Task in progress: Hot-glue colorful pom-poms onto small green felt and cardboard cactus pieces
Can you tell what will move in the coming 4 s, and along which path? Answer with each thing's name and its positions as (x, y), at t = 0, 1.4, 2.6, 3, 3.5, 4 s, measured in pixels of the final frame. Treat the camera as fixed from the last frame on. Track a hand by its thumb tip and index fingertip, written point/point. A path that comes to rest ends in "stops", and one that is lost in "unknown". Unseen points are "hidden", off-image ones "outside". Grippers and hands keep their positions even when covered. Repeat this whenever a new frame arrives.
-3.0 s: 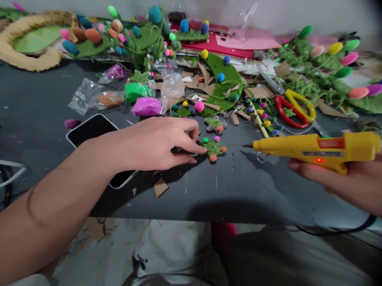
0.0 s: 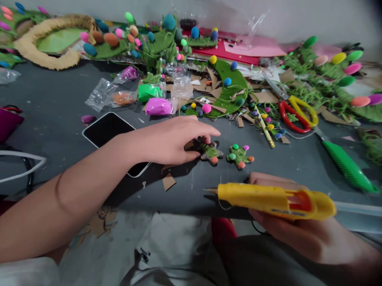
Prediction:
yellow hot glue gun: (278, 201) (326, 162) (309, 165) (283, 158) (276, 156) (274, 156)
green felt star with five colored balls: (240, 156) (236, 137) stops
green felt star with orange ball: (210, 153) (221, 165) (210, 141) (213, 147) stops
left hand: (197, 153)/(220, 139) (211, 169)/(231, 148) (205, 149)/(210, 128) (211, 161)/(211, 139) stops
right hand: (256, 219)/(265, 225) (288, 173)/(287, 168) (275, 175)/(272, 172) (262, 170)/(257, 174) (259, 168)/(258, 173) (258, 168)/(259, 174)

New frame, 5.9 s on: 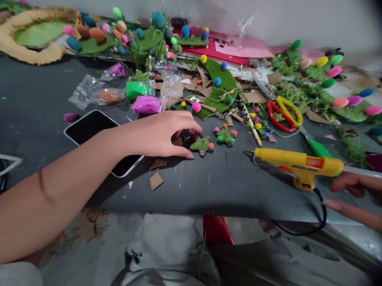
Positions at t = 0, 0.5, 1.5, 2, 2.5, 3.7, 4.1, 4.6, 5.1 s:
green felt star with orange ball: (202, 145) (200, 146) (196, 146) (195, 146) (196, 146) (195, 148) (195, 147) stops
small green ball: hidden hidden hidden (215, 161) hidden (199, 154) (195, 152) (190, 149) (190, 149)
left hand: (195, 155)/(200, 134) (192, 154)/(194, 141) (188, 155)/(188, 141) (188, 155)/(188, 141) (188, 154)/(188, 141) (188, 157)/(189, 142) (188, 157)/(188, 142) (160, 114)/(169, 104) (96, 59)/(116, 47)

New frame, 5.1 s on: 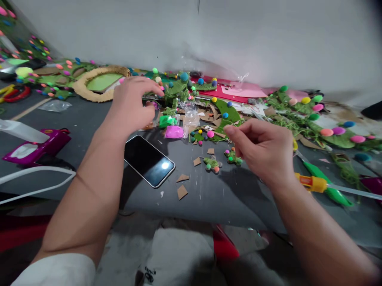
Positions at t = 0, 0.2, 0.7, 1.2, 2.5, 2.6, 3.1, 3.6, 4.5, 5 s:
bag of magenta clay: (174, 132) (174, 132) (178, 131) (194, 134) (200, 135) (199, 134) (199, 132) (197, 132) (193, 130) (188, 129)
left hand: (153, 107)/(164, 99) (175, 128)/(178, 117) (183, 139)/(181, 130) (200, 142)/(200, 132) (205, 142)/(205, 131) (202, 140)/(203, 129) (199, 138)/(201, 128) (200, 137)/(201, 128) (195, 137)/(196, 125) (189, 137)/(190, 126)
right hand: (228, 129)/(232, 144) (205, 127)/(202, 125) (209, 140)/(204, 139) (207, 139)/(202, 132) (208, 139)/(209, 140) (210, 136)/(210, 139) (215, 132)/(211, 133) (211, 137)/(207, 130) (224, 126)/(218, 120) (211, 136)/(206, 131)

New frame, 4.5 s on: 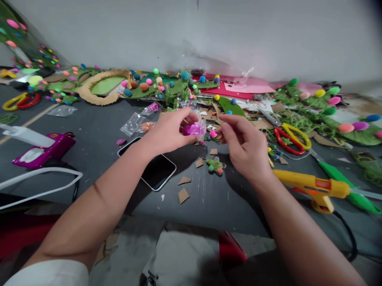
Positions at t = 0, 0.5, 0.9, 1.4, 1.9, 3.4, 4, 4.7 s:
bag of magenta clay: (193, 130) (189, 129) (188, 129) (188, 129) (187, 129) (183, 134) stops
small magenta clay ball: hidden (214, 133) (214, 135) (212, 137) (209, 140) hidden (240, 172) hidden
left hand: (196, 137)/(197, 124) (191, 137)/(191, 126) (189, 137)/(190, 126) (190, 136)/(192, 126) (188, 136)/(191, 127) (182, 139)/(189, 130) (225, 171)/(229, 165) (219, 151)/(215, 153)
right hand: (227, 125)/(220, 118) (213, 136)/(208, 131) (211, 139)/(209, 131) (213, 136)/(207, 134) (211, 141)/(202, 136) (214, 142)/(213, 145) (236, 177)/(235, 170) (233, 175)/(238, 183)

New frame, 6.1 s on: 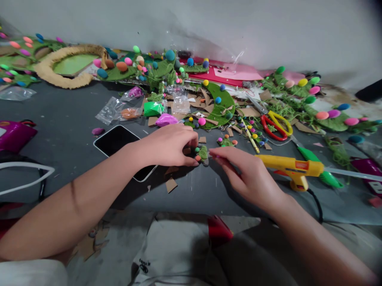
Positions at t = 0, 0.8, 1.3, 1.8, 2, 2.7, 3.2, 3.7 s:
green felt star with orange ball: (203, 154) (207, 167) (201, 176) (202, 171) (203, 170) (205, 163) (201, 163) (201, 161)
small green ball: (197, 150) (203, 158) (198, 167) (199, 161) (199, 161) (201, 156) (196, 157) (197, 156)
small magenta clay ball: (213, 153) (224, 159) (225, 147) (225, 156) (225, 160) (225, 175) (222, 164) (215, 162)
left hand: (199, 163)/(192, 150) (196, 166)/(201, 158) (188, 175)/(194, 166) (192, 172)/(193, 163) (196, 173)/(193, 163) (200, 168)/(195, 158) (196, 178)/(190, 156) (205, 164)/(210, 151)
right hand: (219, 162)/(209, 157) (223, 162)/(212, 154) (219, 147)/(218, 146) (224, 152)/(217, 149) (220, 170)/(221, 174) (218, 177)/(223, 179) (221, 168)/(215, 162) (213, 167)/(212, 162)

